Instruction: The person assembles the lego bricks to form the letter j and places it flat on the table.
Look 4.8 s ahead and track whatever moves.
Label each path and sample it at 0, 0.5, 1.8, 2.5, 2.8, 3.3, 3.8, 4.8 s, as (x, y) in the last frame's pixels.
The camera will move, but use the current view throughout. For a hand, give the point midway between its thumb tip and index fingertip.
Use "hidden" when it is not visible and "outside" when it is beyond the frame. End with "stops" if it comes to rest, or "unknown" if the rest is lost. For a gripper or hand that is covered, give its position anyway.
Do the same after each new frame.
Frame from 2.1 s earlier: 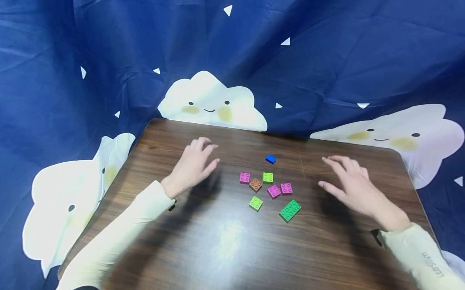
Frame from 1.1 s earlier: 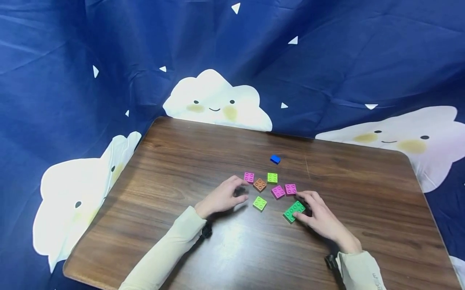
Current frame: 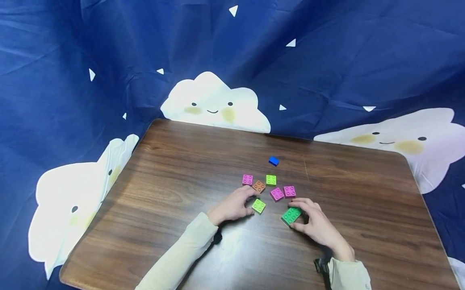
green rectangular lego brick: (292, 215) (287, 213) (270, 208) stops
lime square lego brick: (259, 206) (259, 206) (249, 205) (249, 204) (249, 204) (249, 202) (253, 203) (256, 205)
right hand: (295, 213) (292, 212) (276, 208) stops

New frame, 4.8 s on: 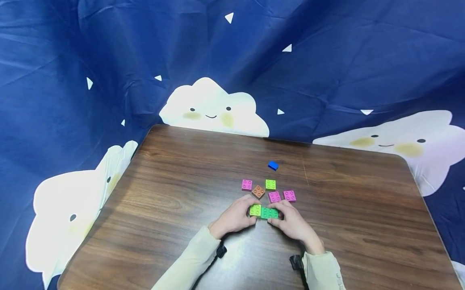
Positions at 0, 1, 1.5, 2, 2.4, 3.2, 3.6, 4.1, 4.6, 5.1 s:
right hand: (274, 213) (274, 213) (274, 213) (274, 213) (274, 213) (274, 214) (275, 213) (289, 206) (298, 193) (295, 195)

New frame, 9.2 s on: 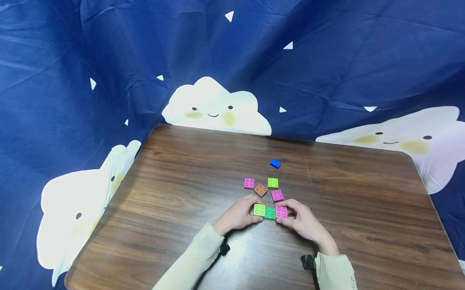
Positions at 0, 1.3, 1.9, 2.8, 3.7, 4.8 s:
left hand: (267, 214) (267, 214) (268, 214) (268, 213) (256, 185) (254, 192)

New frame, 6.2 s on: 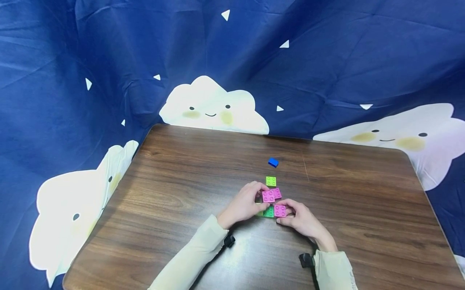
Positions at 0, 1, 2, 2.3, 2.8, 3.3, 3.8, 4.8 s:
pink square lego brick: (269, 197) (280, 208) stops
left hand: (274, 198) (286, 209) (287, 210) (287, 210) stops

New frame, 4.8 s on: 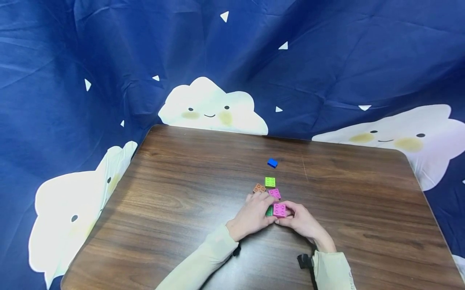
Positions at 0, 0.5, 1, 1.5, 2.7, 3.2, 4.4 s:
pink square lego brick: (275, 193) (275, 193) (275, 193) (275, 193) (281, 198) (283, 196) (287, 194)
left hand: (282, 209) (268, 211) stops
right hand: (280, 214) (280, 213) (287, 211) (287, 196) (286, 199) (287, 197) (290, 194)

